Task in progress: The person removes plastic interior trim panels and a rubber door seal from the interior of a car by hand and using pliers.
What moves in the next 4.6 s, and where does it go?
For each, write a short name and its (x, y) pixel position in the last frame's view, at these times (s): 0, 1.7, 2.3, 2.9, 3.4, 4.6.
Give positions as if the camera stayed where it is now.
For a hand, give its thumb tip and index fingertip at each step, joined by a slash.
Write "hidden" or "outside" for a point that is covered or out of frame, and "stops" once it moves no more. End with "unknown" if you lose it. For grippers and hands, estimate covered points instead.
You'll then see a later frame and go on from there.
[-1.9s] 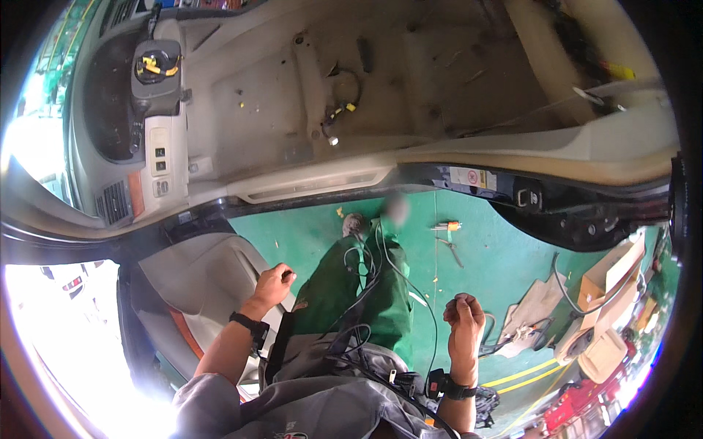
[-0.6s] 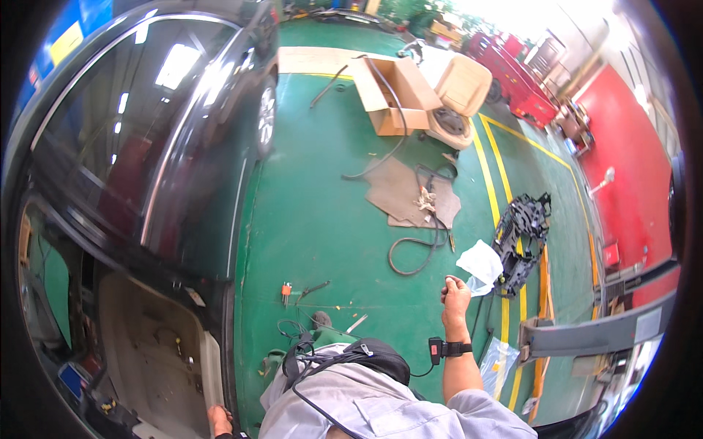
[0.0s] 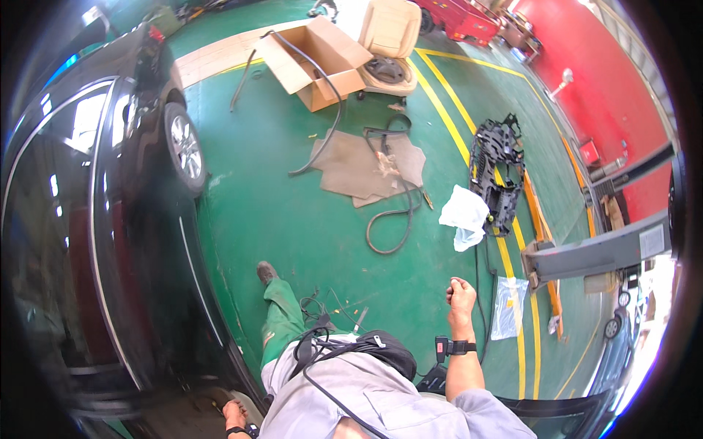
black and beige rubber door seal: (327, 81) (327, 81) (327, 81) (327, 81) (317, 70) (278, 25)
left hand: (234, 402)/(238, 400) (248, 69)/(246, 72) (310, 71)/(305, 77) (321, 74)/(316, 80) (320, 88)/(318, 90) (258, 15)/(270, 17)
right hand: (454, 280)/(451, 280) (387, 169)/(386, 170) (388, 165)/(388, 178) (376, 183)/(373, 193) (378, 189)/(377, 192) (314, 21)/(309, 18)

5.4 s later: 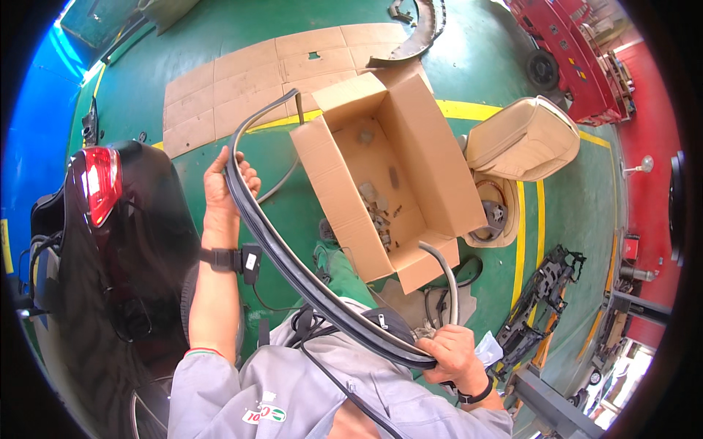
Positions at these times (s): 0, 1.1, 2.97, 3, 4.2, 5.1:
black and beige rubber door seal: (280, 258) outside hidden hidden hidden hidden
right hand: (430, 359)/(424, 343) outside/(406, 1) (89, 48)/(90, 48) (84, 52)/(86, 51) (34, 174)/(36, 173) unknown

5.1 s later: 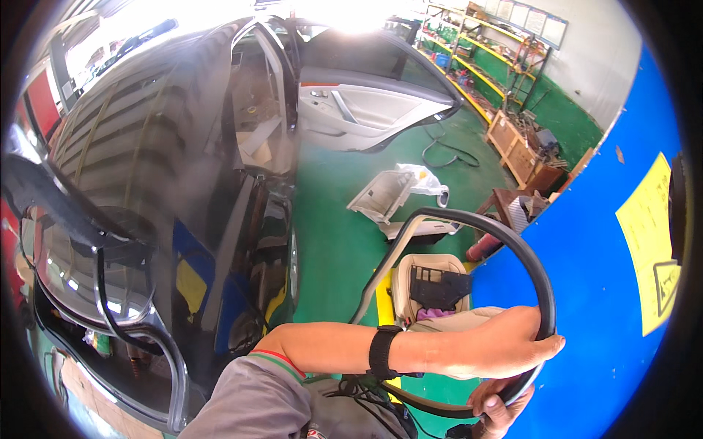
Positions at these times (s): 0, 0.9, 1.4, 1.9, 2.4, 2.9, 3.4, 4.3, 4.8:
black and beige rubber door seal: (540, 283) hidden hidden (500, 105) (477, 129) (458, 142) (455, 147) (450, 143) (448, 158)
left hand: (557, 340)/(536, 350) (338, 175)/(343, 178) (330, 169)/(336, 170) (328, 163)/(333, 166) (292, 183)/(289, 187) (274, 192)/(270, 189) (278, 195)/(274, 196) (271, 193)/(267, 193) (290, 189)/(288, 193)

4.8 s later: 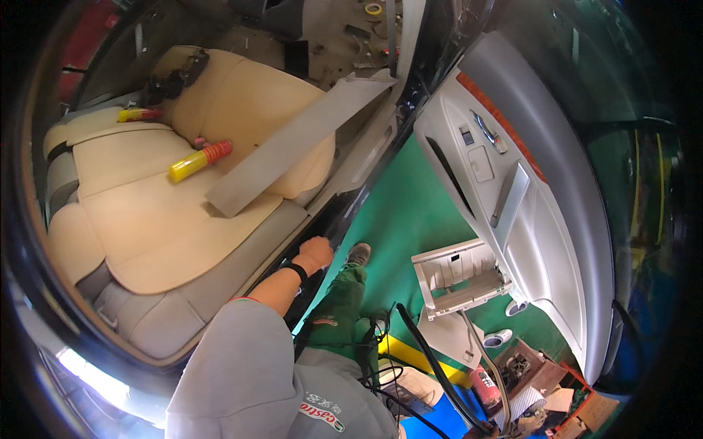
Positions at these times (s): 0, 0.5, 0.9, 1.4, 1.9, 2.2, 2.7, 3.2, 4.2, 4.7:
black and beige rubber door seal: (505, 408) outside (489, 419) (497, 420) (499, 436) outside outside hidden hidden hidden
long beige pillar trim panel: (292, 140) (292, 140) (292, 140) (292, 140) (286, 145) (294, 140) (306, 154) (445, 315) (526, 394) (565, 391)
black rear car door with beige lining: (544, 198) (544, 198) (544, 198) (544, 198) (544, 198) (544, 198) (544, 198) (544, 198) (544, 198) (559, 229)
left hand: (327, 250)/(323, 250) (321, 296)/(323, 290) (278, 233)/(278, 237) (230, 187)/(230, 194) (222, 185)/(220, 194) (221, 176)/(222, 180) (242, 148)/(242, 154) (386, 342)/(398, 314) (517, 413)/(526, 393) (556, 419)/(566, 403)
right hand: (497, 425)/(491, 426) outside (498, 435)/(496, 432) (505, 429)/(506, 426) (502, 437)/(505, 433) outside outside unknown

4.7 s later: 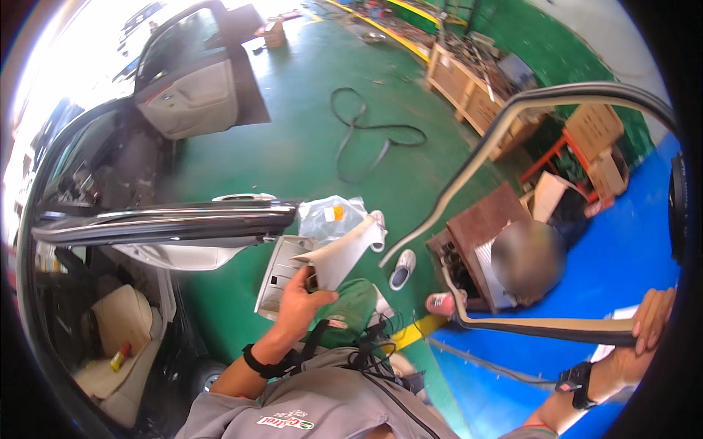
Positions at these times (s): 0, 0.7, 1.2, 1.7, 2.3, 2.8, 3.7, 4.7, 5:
black and beige rubber door seal: hidden outside outside (306, 15) (294, 57) (301, 95) hidden hidden hidden
long beige pillar trim panel: (339, 256) (360, 153) (283, 144) (273, 132) (265, 97) (189, 136) (131, 141) (111, 156) (135, 168)
black rear car door with beige lining: (165, 230) (193, 247) (183, 313) stops
left hand: (335, 295)/(330, 267) (357, 156)/(350, 157) (299, 145)/(286, 151) (276, 143)/(266, 152) (264, 130)/(254, 139) (190, 143)/(186, 151) (131, 154)/(130, 163) (99, 168)/(100, 171) (98, 177)/(99, 178)

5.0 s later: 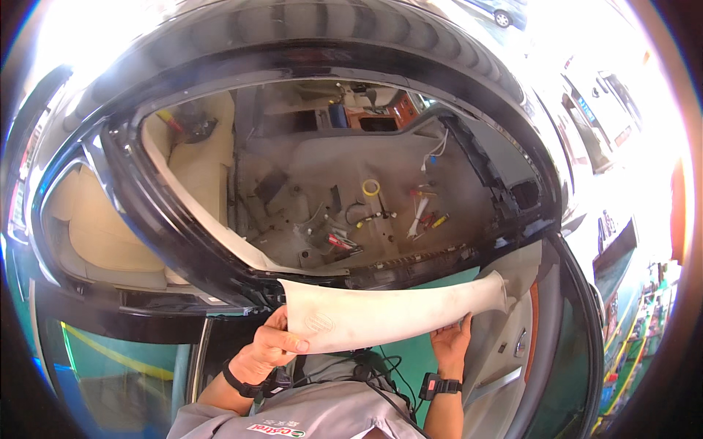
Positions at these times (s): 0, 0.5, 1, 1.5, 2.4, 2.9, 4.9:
long beige pillar trim panel: (390, 314) (389, 297) (432, 255) (444, 251) (415, 270) (443, 273) (461, 276)
left hand: (298, 344)/(321, 305) (240, 302)/(268, 262) (254, 271)/(232, 236) (252, 272)/(271, 266) (267, 267)/(269, 261) (236, 234)/(251, 228) (244, 377)/(240, 343)
right hand: (470, 313)/(452, 307) (467, 306)/(453, 298) (477, 261)/(466, 261) (487, 242)/(482, 246) (475, 279)/(470, 277) (478, 291)/(472, 284) (505, 290)/(501, 282)

